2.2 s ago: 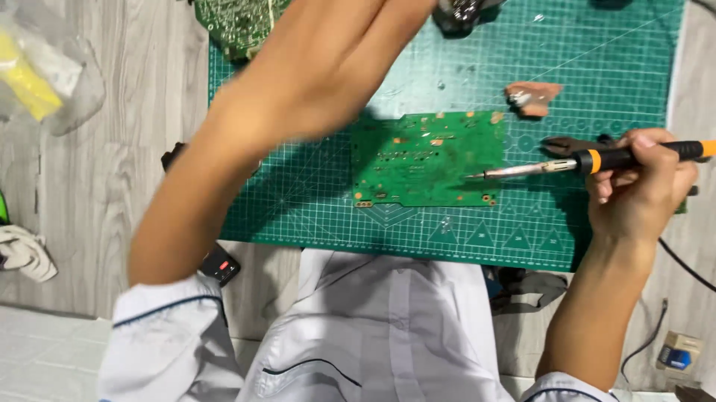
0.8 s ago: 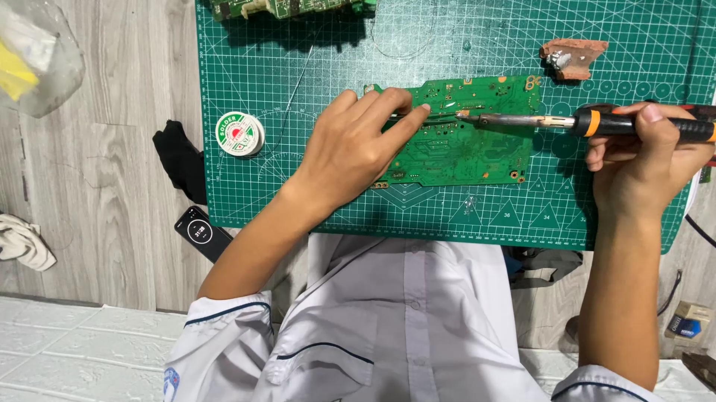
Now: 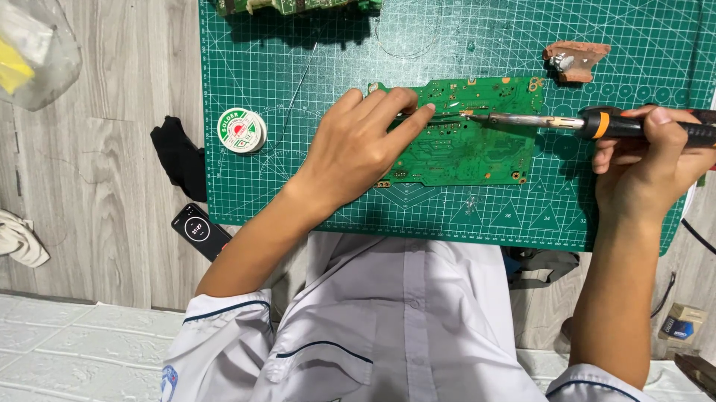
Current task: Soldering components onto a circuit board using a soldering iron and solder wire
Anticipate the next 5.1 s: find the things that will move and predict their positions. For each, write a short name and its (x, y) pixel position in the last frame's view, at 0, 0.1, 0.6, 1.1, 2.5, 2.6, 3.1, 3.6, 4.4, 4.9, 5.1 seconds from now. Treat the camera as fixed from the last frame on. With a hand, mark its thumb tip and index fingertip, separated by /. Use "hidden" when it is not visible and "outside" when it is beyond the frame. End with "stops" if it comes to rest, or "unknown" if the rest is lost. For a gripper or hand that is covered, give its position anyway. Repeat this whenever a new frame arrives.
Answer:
left hand: (409, 121)/(427, 102) (412, 121)/(427, 104) (414, 121)/(432, 103) (418, 120)/(433, 104) (422, 118)/(435, 104) (423, 118)/(436, 103) (424, 117)/(435, 104) (420, 118)/(435, 102) (408, 110)/(419, 95) stops

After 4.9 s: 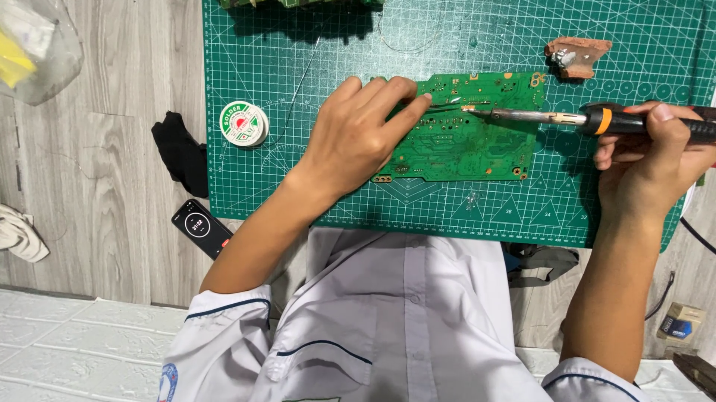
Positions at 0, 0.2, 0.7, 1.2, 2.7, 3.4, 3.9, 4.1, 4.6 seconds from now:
black and orange soldering iron: (596, 119) (599, 118) (604, 120) (591, 120) (603, 119) (611, 118) (597, 115) stops
right hand: (665, 110)/(648, 115) (668, 113)/(652, 114) (674, 113)/(653, 114) (657, 109)/(640, 114) (675, 111)/(655, 114) (685, 113)/(660, 115) (668, 107)/(642, 109) stops

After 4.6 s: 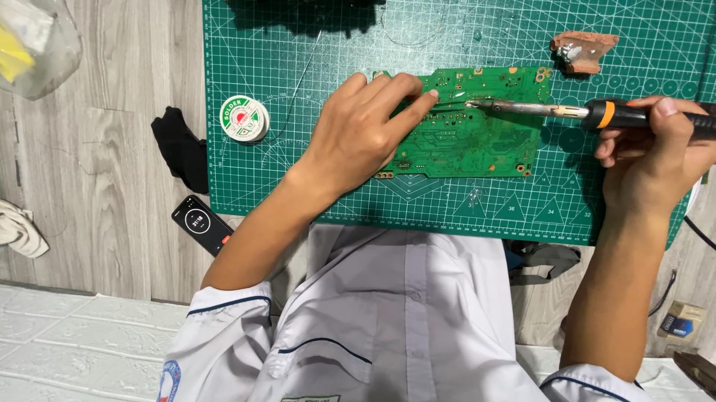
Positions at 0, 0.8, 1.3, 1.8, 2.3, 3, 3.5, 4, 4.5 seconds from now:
left hand: (415, 104)/(432, 91) (416, 105)/(432, 91) (415, 105)/(431, 91) (415, 104)/(432, 92) (415, 105)/(432, 93) (425, 109)/(441, 95) stops

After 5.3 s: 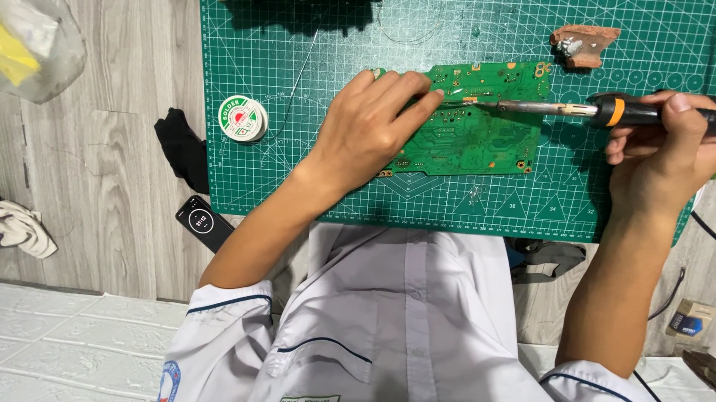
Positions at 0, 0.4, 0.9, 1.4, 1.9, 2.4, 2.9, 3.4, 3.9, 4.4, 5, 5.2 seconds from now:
right hand: (681, 104)/(660, 105) (682, 104)/(658, 102) (681, 100)/(660, 100) (682, 102)/(659, 102) (686, 101)/(660, 100) (684, 103)/(662, 101) (669, 98)/(644, 99) (670, 100)/(644, 101) (670, 100)/(646, 102) (679, 102)/(653, 102) stops

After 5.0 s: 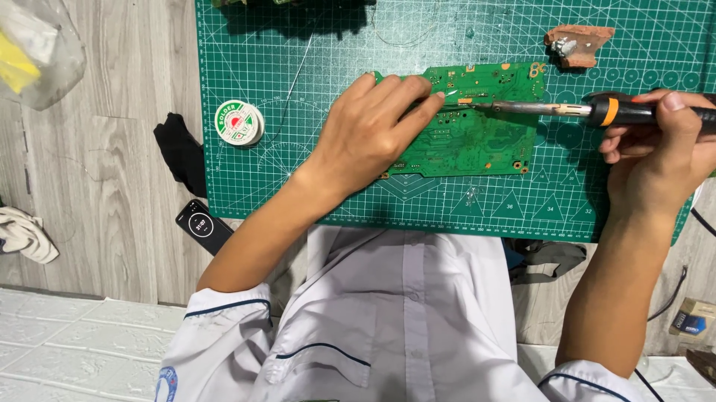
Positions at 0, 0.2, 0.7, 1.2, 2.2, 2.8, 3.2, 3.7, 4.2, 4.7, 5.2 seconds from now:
black and orange soldering iron: (602, 111) (602, 110) (603, 110) (605, 110) (611, 110) (618, 108) (617, 108) (618, 104) (624, 109) stops
thin metal tweezers: (442, 106) (442, 106) (443, 107) (445, 107) (416, 99) (430, 102) (430, 98) (428, 96) (422, 97) (423, 107) (429, 107)
left hand: (425, 107)/(438, 92) (427, 107)/(437, 94) (428, 105)/(439, 91) (429, 103)/(440, 92) (405, 93)/(420, 74) (414, 101)/(431, 84) (420, 91)/(434, 80) (415, 94)/(430, 79) (409, 94)/(426, 77) (411, 108)/(422, 93) (413, 102)/(421, 92)
right hand: (678, 101)/(652, 102) (676, 103)/(652, 104) (679, 101)/(655, 102) (681, 103)/(657, 102) (691, 102)/(662, 101) (696, 101)/(669, 103) (698, 99)/(666, 103) (700, 93)/(665, 98) (704, 106)/(678, 107) stops

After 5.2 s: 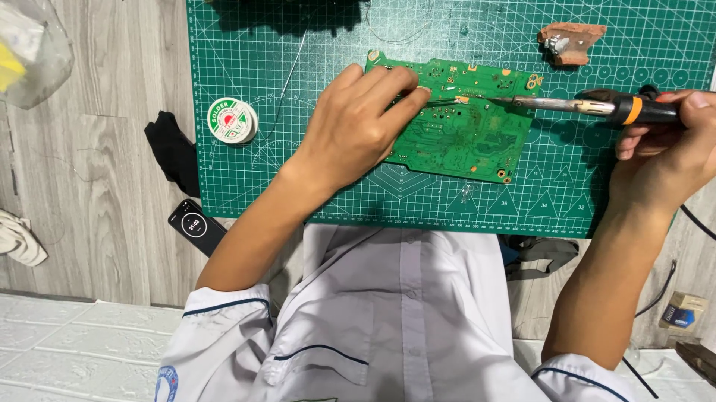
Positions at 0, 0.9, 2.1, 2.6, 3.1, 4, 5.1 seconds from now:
black and orange soldering iron: (624, 108) (623, 109) (625, 109) (620, 108) (596, 110) stops
right hand: (704, 106)/(674, 106) (705, 105)/(674, 105) (706, 105)/(673, 106) (699, 102)/(668, 104) (669, 102)/(645, 100) stops

